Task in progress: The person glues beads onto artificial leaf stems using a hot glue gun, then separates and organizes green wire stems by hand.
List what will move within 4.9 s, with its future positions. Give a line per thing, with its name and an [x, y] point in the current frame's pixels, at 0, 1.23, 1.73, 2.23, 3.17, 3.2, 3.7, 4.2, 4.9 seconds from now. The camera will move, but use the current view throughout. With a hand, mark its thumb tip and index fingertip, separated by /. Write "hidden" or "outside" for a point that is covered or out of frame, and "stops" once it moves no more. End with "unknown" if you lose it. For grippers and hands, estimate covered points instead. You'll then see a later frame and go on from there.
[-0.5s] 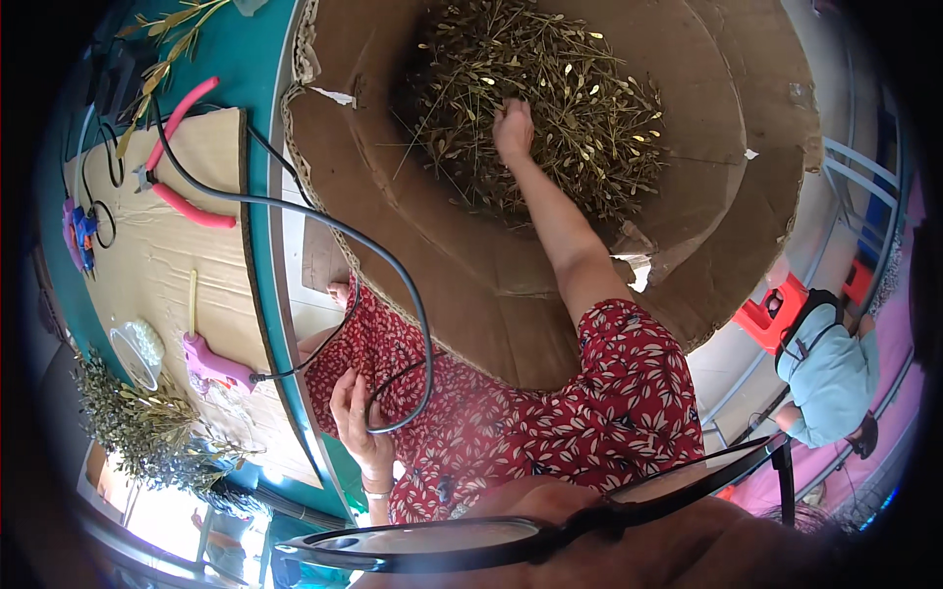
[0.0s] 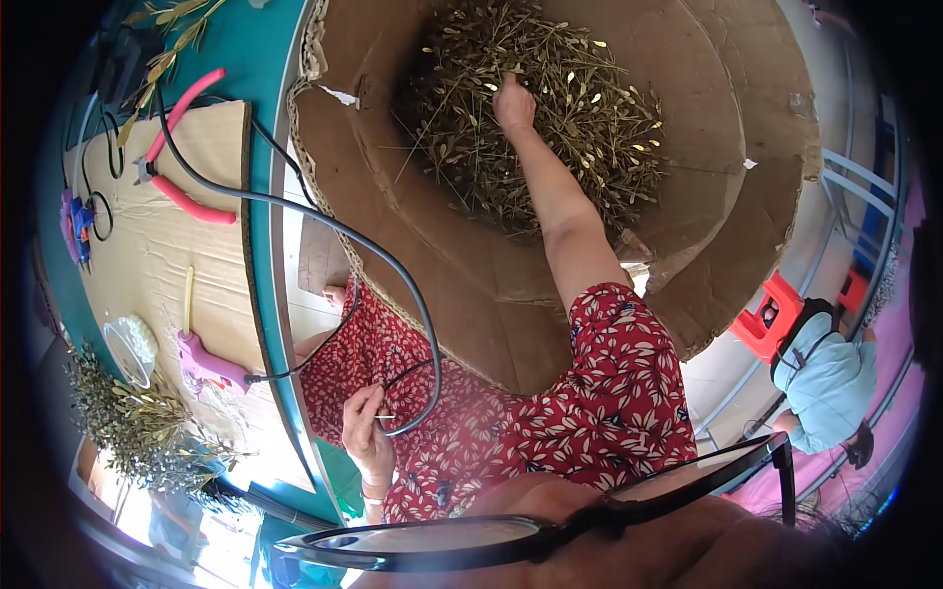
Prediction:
bunch of thin green stems: [383, 418] [98, 195] [121, 234] [278, 72] [163, 174] [161, 172] [372, 138] [158, 159] [320, 124]
thin green stem: hidden hidden hidden hidden [496, 109] [501, 102] [471, 163] hidden hidden
left hand: [375, 410]/[379, 388] [122, 262]/[170, 233] [132, 276]/[179, 250] [264, 72]/[331, 70] [154, 201]/[209, 181] [155, 200]/[208, 180] outside/[439, 12] [129, 126]/[198, 59] [271, 9]/[336, 14]
right hand: [500, 91]/[505, 88] outside [458, 63]/[458, 68] [469, 20]/[464, 32] [488, 127]/[494, 129] [490, 126]/[496, 128] outside [453, 111]/[452, 103] outside

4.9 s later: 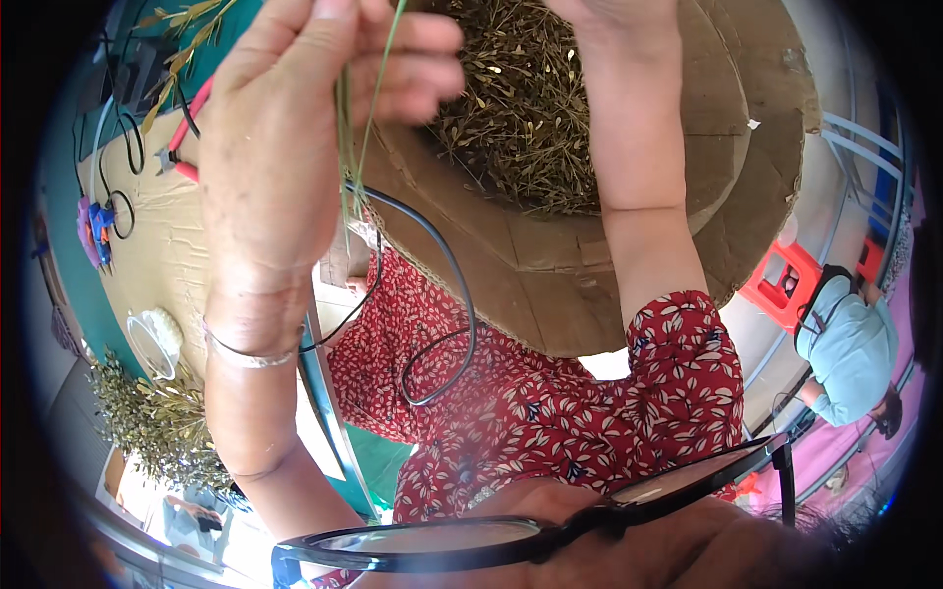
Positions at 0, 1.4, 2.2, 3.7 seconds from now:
bunch of thin green stems: [345, 81] [116, 344] [247, 344] [312, 500]
left hand: outside [94, 347]/[99, 328] [266, 367]/[289, 354] [341, 498]/[341, 491]
right hand: outside [422, 113]/[426, 113] [163, 291]/[159, 283] [279, 512]/[268, 497]

